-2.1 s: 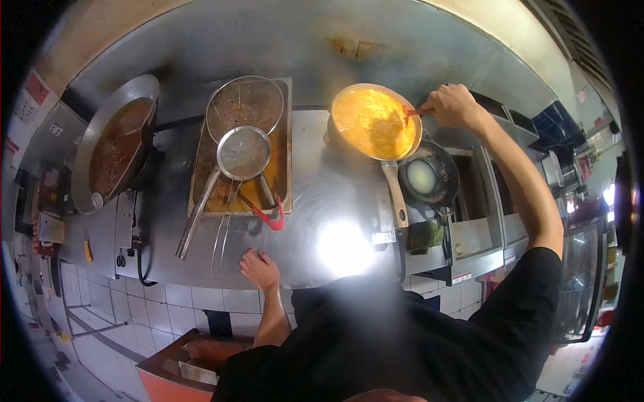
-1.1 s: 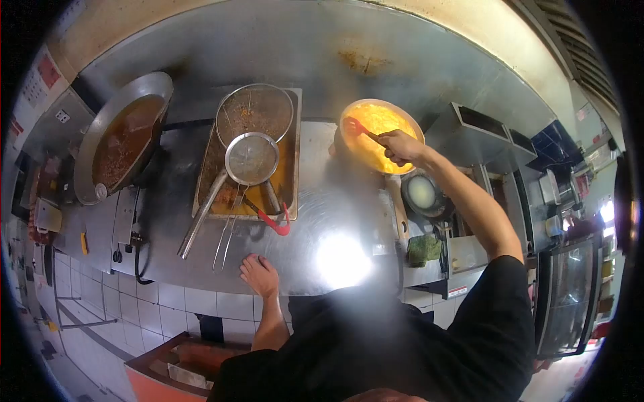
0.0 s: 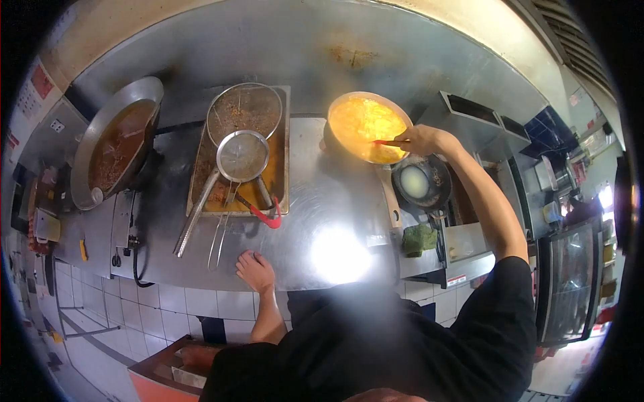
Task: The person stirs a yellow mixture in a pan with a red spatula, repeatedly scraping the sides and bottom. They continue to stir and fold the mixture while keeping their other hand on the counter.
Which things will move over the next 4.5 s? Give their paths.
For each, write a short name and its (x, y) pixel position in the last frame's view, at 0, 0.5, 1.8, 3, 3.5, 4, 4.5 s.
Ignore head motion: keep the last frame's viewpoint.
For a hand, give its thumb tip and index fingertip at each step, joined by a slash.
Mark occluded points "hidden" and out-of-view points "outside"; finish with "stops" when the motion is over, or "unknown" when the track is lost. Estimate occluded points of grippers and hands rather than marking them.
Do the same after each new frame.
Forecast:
red spatula with wooden handle: (393, 143) (394, 153) (395, 145) (395, 114) (374, 127) (397, 135) (369, 145)
right hand: (401, 141)/(388, 137) (416, 152)/(409, 149) (406, 143)/(398, 140) (404, 115)/(410, 119) (382, 128)/(376, 126) (416, 137)/(410, 133) (382, 146)/(376, 145)

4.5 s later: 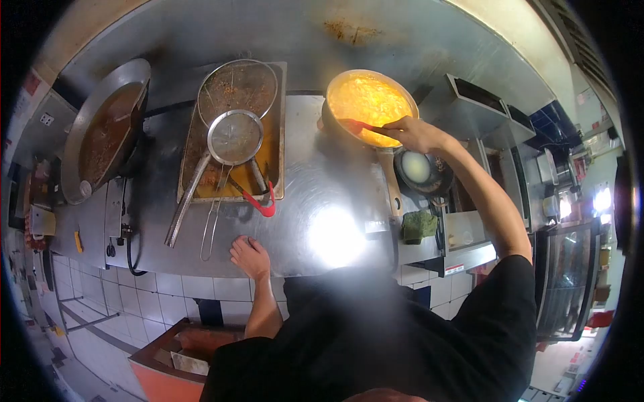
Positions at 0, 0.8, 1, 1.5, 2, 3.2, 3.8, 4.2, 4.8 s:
red spatula with wooden handle: (371, 128) (380, 105) (395, 120) (412, 123) (401, 121) (404, 135) (360, 104) (377, 103) (407, 120)
right hand: (386, 130)/(379, 128) (391, 115)/(387, 110) (407, 125)/(396, 117) (435, 128)/(426, 124) (419, 129)/(419, 129) (432, 136)/(420, 131) (372, 111)/(367, 109) (389, 113)/(388, 112) (429, 122)/(420, 121)

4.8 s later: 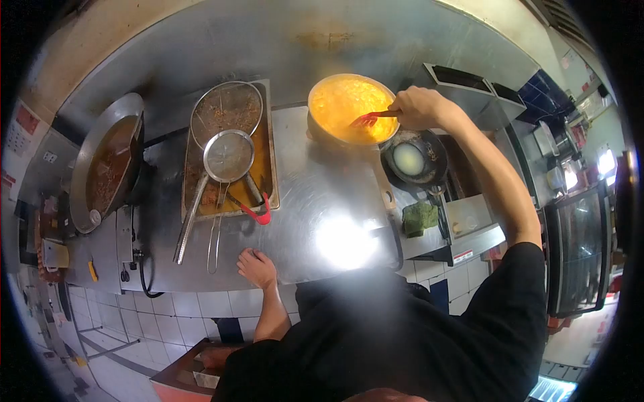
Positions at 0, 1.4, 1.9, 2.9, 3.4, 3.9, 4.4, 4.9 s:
red spatula with wooden handle: (382, 114) (349, 96) (375, 126) (336, 101) (357, 101) (378, 113) (386, 124) (390, 98)
right hand: (403, 111)/(395, 112) (370, 100)/(353, 92) (391, 126)/(380, 122) (347, 107)/(343, 108) (371, 110)/(366, 104) (398, 110)/(388, 110) (401, 117)/(407, 114) (400, 104)/(405, 103)

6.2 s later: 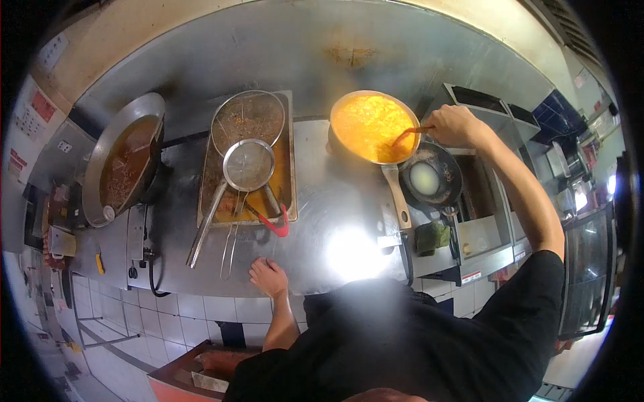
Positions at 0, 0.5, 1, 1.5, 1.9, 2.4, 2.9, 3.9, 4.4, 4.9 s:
red spatula with wooden handle: (416, 130) (386, 147) (372, 120) (400, 136) (404, 135) (399, 142) (379, 118) (401, 138) (366, 141) (371, 117)
right hand: (429, 126)/(425, 127) (400, 148)/(394, 146) (385, 124)/(382, 122) (414, 134)/(413, 135) (424, 137)/(419, 134) (412, 145)/(408, 141) (387, 120)/(386, 120) (420, 139)/(416, 134) (377, 142)/(370, 144) (377, 123)/(379, 121)

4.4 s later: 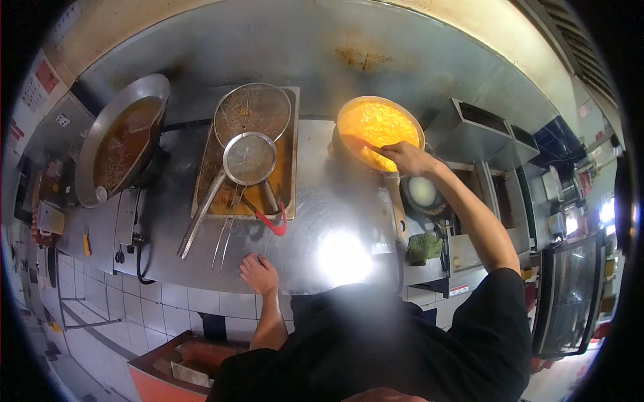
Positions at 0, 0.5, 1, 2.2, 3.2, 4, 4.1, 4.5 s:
red spatula with wooden handle: (373, 148) (379, 123) (402, 149) (418, 129) (406, 123) (389, 151) (382, 149) (370, 128)
right hand: (384, 150)/(376, 150) (384, 131)/(386, 129) (411, 148)/(409, 148) (429, 135)/(433, 137) (429, 124)/(418, 121) (408, 152)/(398, 152) (398, 150)/(390, 149) (381, 136)/(377, 139)

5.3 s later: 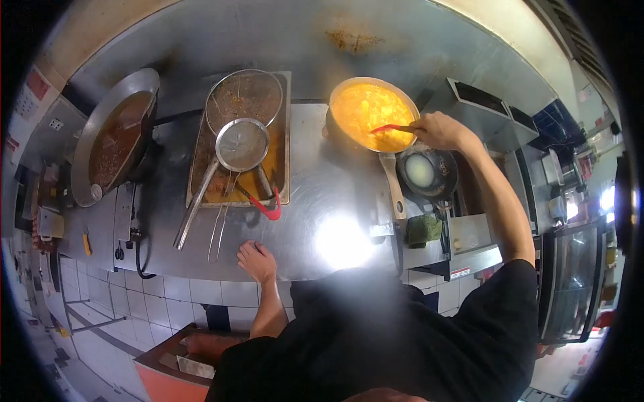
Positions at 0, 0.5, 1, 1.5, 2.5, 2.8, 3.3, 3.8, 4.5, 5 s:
red spatula with wooden handle: (401, 128) (406, 143) (391, 112) (384, 128) (358, 117) (366, 108) (396, 128) (407, 129) (403, 118) (379, 119)
right hand: (418, 129)/(410, 127) (422, 145)/(423, 146) (401, 117)/(403, 119) (395, 131)/(395, 130) (371, 120)/(372, 124) (376, 116)/(380, 119) (408, 130)/(403, 129) (428, 129)/(422, 126) (417, 117)/(419, 121) (387, 118)/(385, 116)

